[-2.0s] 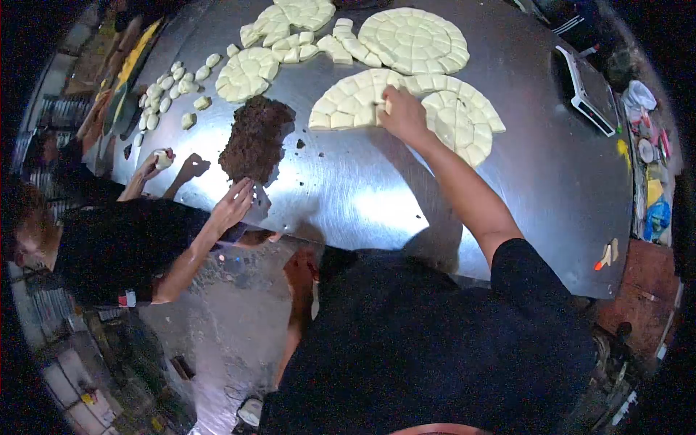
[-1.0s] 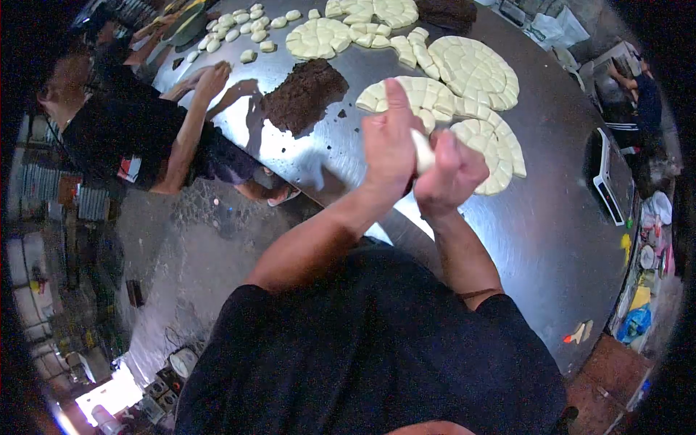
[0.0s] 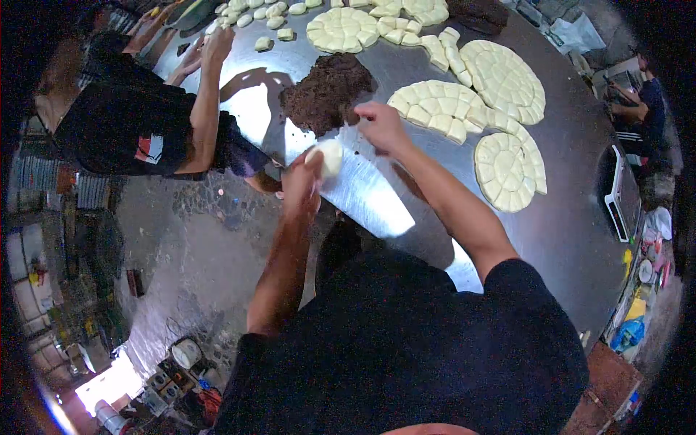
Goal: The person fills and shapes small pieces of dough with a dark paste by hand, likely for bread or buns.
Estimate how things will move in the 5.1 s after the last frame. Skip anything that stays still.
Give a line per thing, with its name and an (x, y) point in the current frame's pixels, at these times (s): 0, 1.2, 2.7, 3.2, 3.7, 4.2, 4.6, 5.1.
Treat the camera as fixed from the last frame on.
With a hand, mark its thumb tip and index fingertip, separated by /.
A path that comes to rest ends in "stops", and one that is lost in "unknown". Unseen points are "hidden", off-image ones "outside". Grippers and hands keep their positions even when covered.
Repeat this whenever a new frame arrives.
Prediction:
pale dough piece: (327, 159) (518, 155) (428, 207) (422, 205) hidden hidden hidden hidden
pale dough piece: (541, 186) (541, 186) (541, 186) (541, 186) (541, 186) (541, 187) (513, 240) (511, 223)
left hand: (319, 153)/(325, 147) (511, 143)/(509, 127) (431, 205)/(423, 208) (328, 191)/(348, 208) (324, 200)/(340, 208) (355, 206)/(361, 215) (460, 223)/(458, 222) (507, 157)/(506, 204)
right hand: (363, 128)/(355, 119) (515, 192)/(533, 188) (506, 205)/(505, 193) (416, 182)/(419, 167) (383, 74)/(383, 62) (545, 187)/(551, 194) (522, 231)/(522, 236) (549, 207)/(523, 217)

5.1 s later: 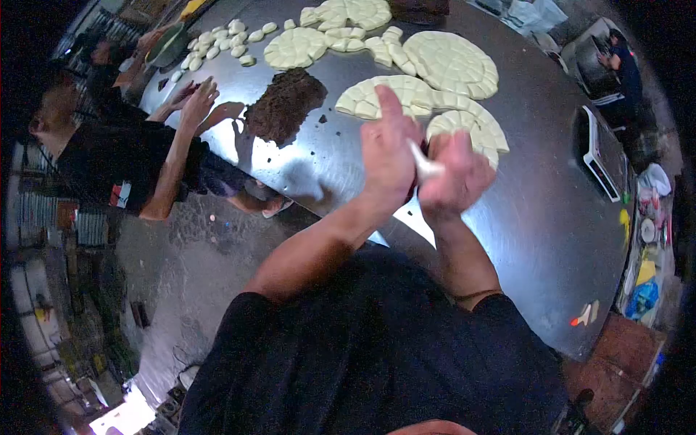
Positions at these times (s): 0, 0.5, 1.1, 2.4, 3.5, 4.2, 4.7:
pale dough piece: (424, 163) (281, 184) (288, 132) (425, 112) (377, 201) (366, 202) hidden
left hand: (391, 100)/(413, 146) (274, 179)/(277, 171) (275, 128)/(286, 129) (400, 112)/(422, 119) (376, 197)/(366, 202) (278, 209)/(293, 225) (270, 202)/(286, 217)
right hand: (454, 133)/(435, 155) (300, 96)/(300, 84) (311, 112)/(304, 103) (418, 139)/(430, 130) (405, 174)/(402, 163) (362, 184)/(362, 173) (328, 78)/(329, 72)

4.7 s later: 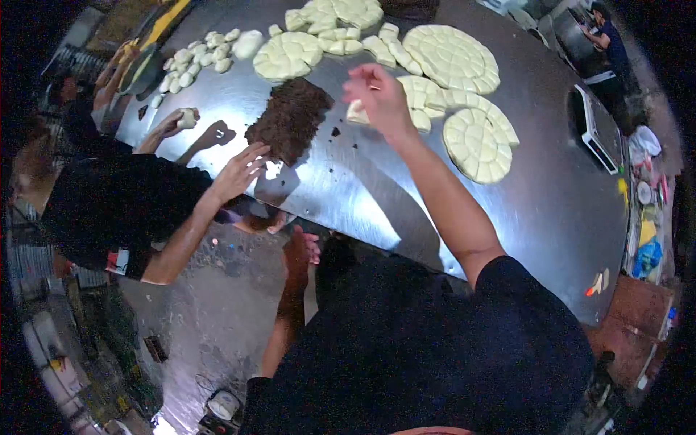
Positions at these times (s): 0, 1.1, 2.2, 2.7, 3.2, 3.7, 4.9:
pale dough piece: hidden (513, 189) (301, 213) (346, 131) (422, 132) (484, 153) (394, 196)
left hand: (296, 230)/(314, 243) (504, 183)/(501, 187) (296, 220)/(296, 211) (331, 126)/(341, 124) (421, 140)/(412, 110) (459, 144)/(465, 140) (398, 193)/(388, 196)
right hand: (356, 93)/(354, 85) (534, 164)/(521, 176) (326, 104)/(328, 102) (385, 145)/(366, 126) (443, 173)/(454, 149) (485, 181)/(498, 165) (472, 214)/(468, 208)

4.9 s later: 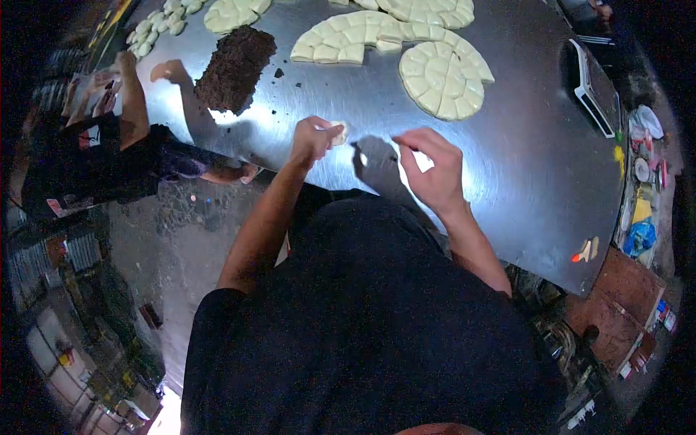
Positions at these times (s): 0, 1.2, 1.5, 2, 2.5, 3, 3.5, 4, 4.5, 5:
pale dough piece: (350, 53) (350, 53) (350, 53) (409, 62) (268, 161) (246, 175) (248, 106) (358, 59) (368, 46) (398, 37)
left hand: (342, 130)/(333, 133) (231, 161)/(254, 164) (262, 154)/(273, 157) (396, 68)/(394, 77) (253, 149)/(265, 145) (230, 176)/(233, 167) (266, 112)/(268, 97) (363, 61)/(371, 40) (364, 46)/(370, 28) (380, 42)/(404, 57)
right hand: (408, 146)/(402, 138) (283, 41)/(287, 33) (346, 58)/(349, 52) (413, 41)/(410, 65) (271, 148)/(262, 136) (238, 107)/(241, 103) (258, 111)/(263, 95) (385, 96)/(401, 74) (401, 85)/(413, 61) (399, 77)/(409, 58)

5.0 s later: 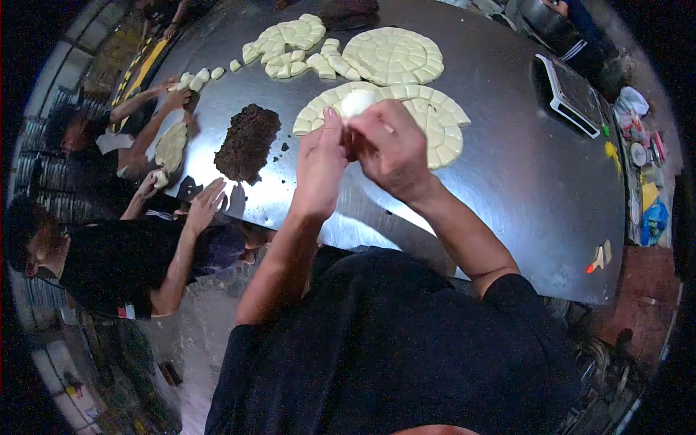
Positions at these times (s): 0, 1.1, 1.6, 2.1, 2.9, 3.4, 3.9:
pale dough piece: (360, 105) (359, 203) (352, 205) hidden hidden hidden hidden
pale dough piece: hidden hidden hidden hidden (420, 146) (274, 164) (253, 216)
left hand: (339, 115)/(360, 121) (348, 197)/(345, 209) (264, 240)/(281, 246) (269, 226)/(284, 236) (408, 150)/(402, 136) (254, 156)/(273, 163) (246, 215)/(251, 207)
right hand: (357, 138)/(359, 122) (342, 132)/(345, 94) (354, 206)/(357, 196) (338, 140)/(338, 122) (422, 126)/(421, 127) (285, 175)/(288, 171) (250, 137)/(248, 134)

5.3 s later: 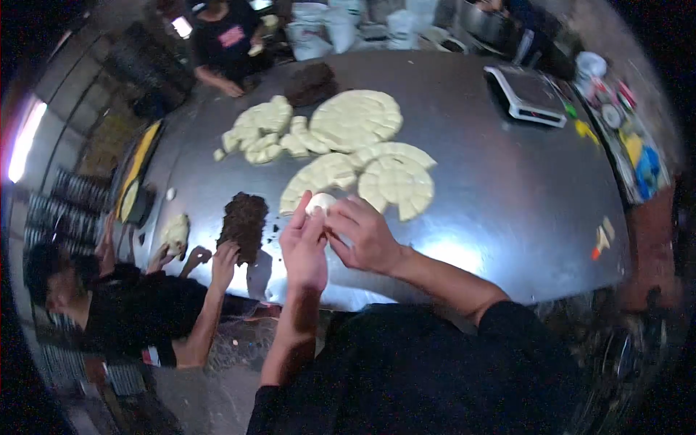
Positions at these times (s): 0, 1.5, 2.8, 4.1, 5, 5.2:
pale dough piece: (321, 207) (353, 271) hidden (177, 178) hidden hidden
pale dough piece: (406, 211) (406, 211) (406, 211) (383, 200) (265, 306) (261, 284)
left hand: (312, 210)/(308, 194) (352, 274)/(349, 275) (279, 281)/(289, 289) (356, 208)/(360, 206) (256, 303)/(260, 297) (244, 282)/(248, 275)
right hand: (329, 228)/(332, 222) (352, 255)/(346, 250) (240, 213)/(241, 201) (373, 178)/(376, 192) (255, 242)/(253, 235) (259, 237)/(259, 235)

